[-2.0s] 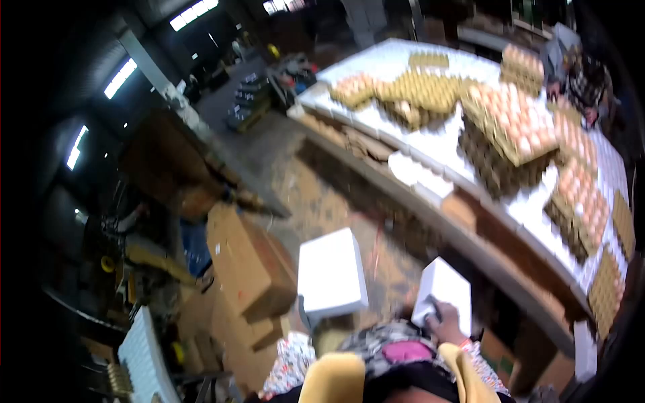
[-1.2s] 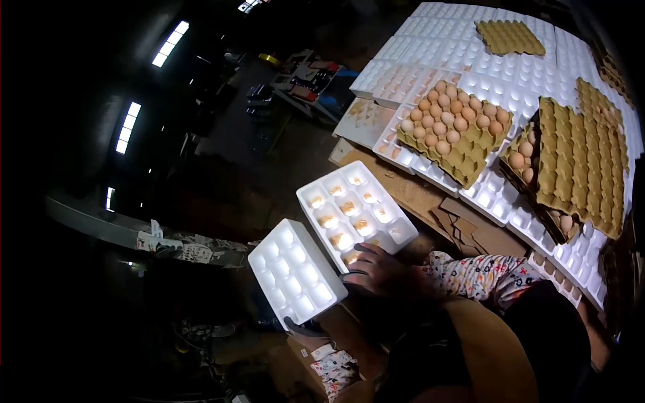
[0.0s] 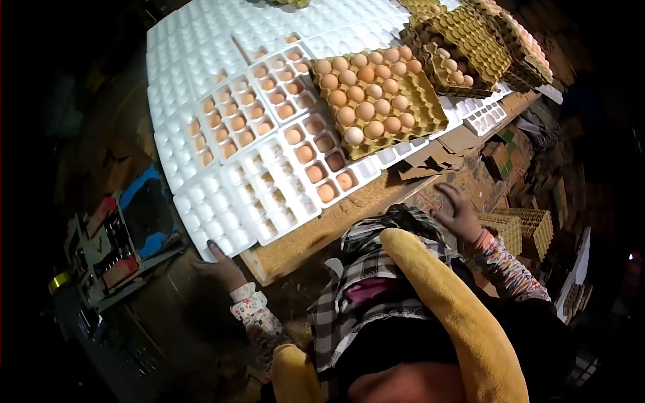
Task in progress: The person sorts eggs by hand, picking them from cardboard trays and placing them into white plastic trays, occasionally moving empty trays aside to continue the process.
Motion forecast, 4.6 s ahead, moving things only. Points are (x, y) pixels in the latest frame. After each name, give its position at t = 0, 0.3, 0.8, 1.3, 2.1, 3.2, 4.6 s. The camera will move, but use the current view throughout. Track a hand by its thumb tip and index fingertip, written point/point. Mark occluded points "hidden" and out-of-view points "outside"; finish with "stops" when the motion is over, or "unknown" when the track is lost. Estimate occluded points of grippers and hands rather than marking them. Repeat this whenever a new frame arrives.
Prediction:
left hand: (221, 237)/(200, 244) (361, 149)/(359, 123) (345, 113)/(329, 98) (296, 83)/(304, 91) (262, 172)/(253, 157) (380, 95)/(369, 81) (261, 205)/(242, 188)
right hand: (440, 206)/(444, 179) (420, 131)/(416, 106) (371, 106)/(371, 99) (364, 94)/(355, 81) (270, 174)/(264, 162) (421, 86)/(411, 78) (286, 175)/(282, 177)

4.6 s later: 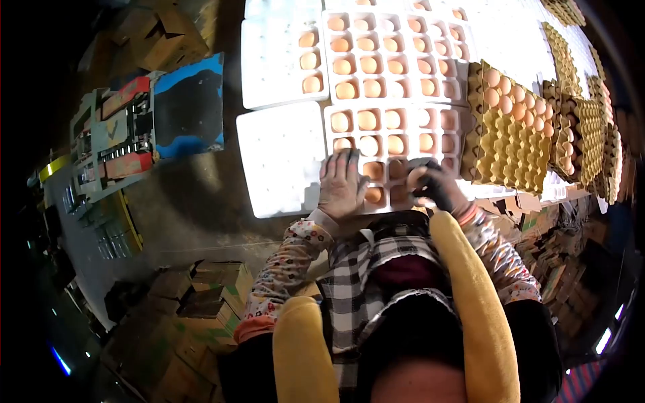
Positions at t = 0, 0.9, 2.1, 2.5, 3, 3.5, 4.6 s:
left hand: (364, 180)/(353, 151) (498, 110)/(503, 91) (471, 162)/(467, 147) (325, 209)/(299, 193) (297, 165)/(280, 153) (443, 138)/(435, 114) (546, 116)/(541, 98)
right hand: (417, 171)/(406, 166) (524, 126)/(526, 110) (510, 114)/(509, 98) (343, 188)/(326, 167) (293, 110)/(290, 101) (560, 166)/(567, 155) (575, 148)/(573, 132)

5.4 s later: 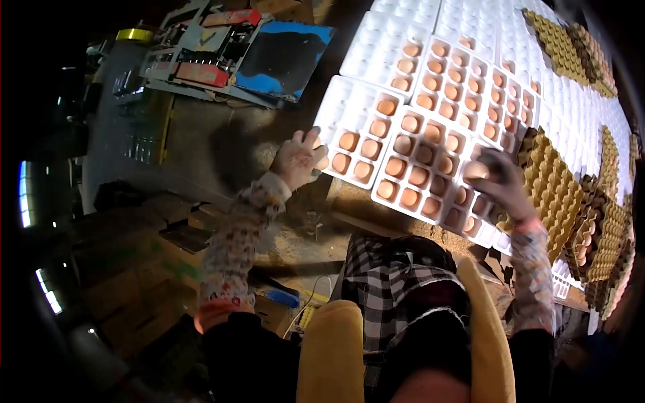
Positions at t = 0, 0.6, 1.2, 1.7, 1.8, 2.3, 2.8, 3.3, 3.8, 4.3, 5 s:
empty cardboard egg tray: (608, 237) (608, 237) (608, 237) (620, 246) (613, 237) (606, 244) stops
left hand: (319, 164)/(323, 152) (343, 100)/(322, 82) (395, 116)/(381, 84) (511, 240)/(520, 218) (529, 256)/(543, 238) (554, 240)/(551, 229) (563, 225)/(563, 216) (571, 222)/(567, 222) (378, 83)/(370, 65) (372, 21)/(368, 8) (547, 156)/(550, 139)
right hand: (476, 184)/(475, 156) (334, 78)/(336, 72) (524, 190)/(544, 179) (607, 259)/(618, 246) (602, 255)/(614, 247) (556, 264)/(560, 253) (564, 255)/(564, 240) (563, 217)/(564, 208) (506, 141)/(500, 128) (383, 29)/(384, 28) (554, 161)/(556, 142)

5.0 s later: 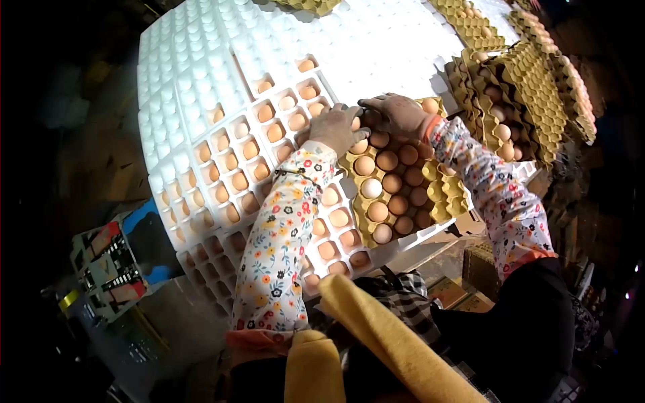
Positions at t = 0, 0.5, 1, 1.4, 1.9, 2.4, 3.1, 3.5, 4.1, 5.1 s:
left hand: (364, 131)/(354, 107) (324, 106)/(319, 97) (341, 116)/(328, 111) (353, 140)/(346, 128) (364, 171)/(355, 154) (167, 204)/(171, 205) (150, 153)/(143, 146) (260, 216)/(251, 198) (388, 219)/(378, 200) (408, 205)/(406, 188)
right hand: (378, 122)/(362, 101) (403, 108)/(392, 112) (385, 145)/(370, 118) (404, 164)/(389, 144) (435, 164)/(420, 142) (249, 189)/(248, 184) (145, 142)/(145, 139) (319, 259)/(312, 240) (453, 205)/(445, 190) (425, 184)/(422, 170)

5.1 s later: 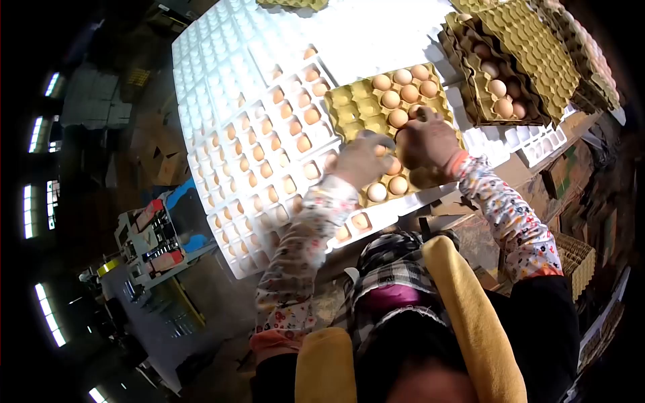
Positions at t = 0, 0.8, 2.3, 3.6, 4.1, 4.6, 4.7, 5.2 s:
white egg: (363, 150) (363, 150) (363, 150) (363, 150) (363, 150) (363, 150) (363, 150) (377, 140)
left hand: (387, 158)/(387, 143) (349, 73)/(343, 56) (397, 98)/(390, 95) (242, 106)/(232, 92) (275, 53)/(270, 45) (352, 194)/(349, 171) (375, 208)/(373, 183) (392, 119)/(386, 112)
right hand: (412, 142)/(410, 130) (375, 54)/(375, 46) (415, 97)/(413, 86) (282, 64)/(281, 60) (288, 36)/(286, 33) (417, 179)/(420, 165) (404, 198)/(402, 174) (432, 89)/(438, 86)

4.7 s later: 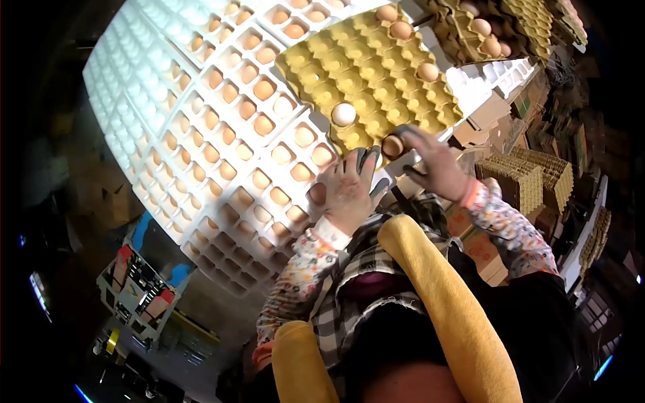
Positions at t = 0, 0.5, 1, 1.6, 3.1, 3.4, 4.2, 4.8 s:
empty cardboard egg tray: (529, 22) (529, 22) (529, 22) (529, 22) (529, 22) (529, 22) (529, 22) outside
white egg: (344, 115) (357, 100) (367, 37) (343, 113) (363, 49) (352, 25) hidden hidden
left hand: (377, 180)/(369, 153) (380, 73)/(369, 65) (394, 3)/(381, 3) outside (374, 37)/(375, 34) (356, 2)/outside (410, 62)/(390, 35) (335, 145)/(300, 148)
right hand: (409, 161)/(402, 134) (414, 31)/(417, 27) (469, 3)/outside outside outside outside unknown

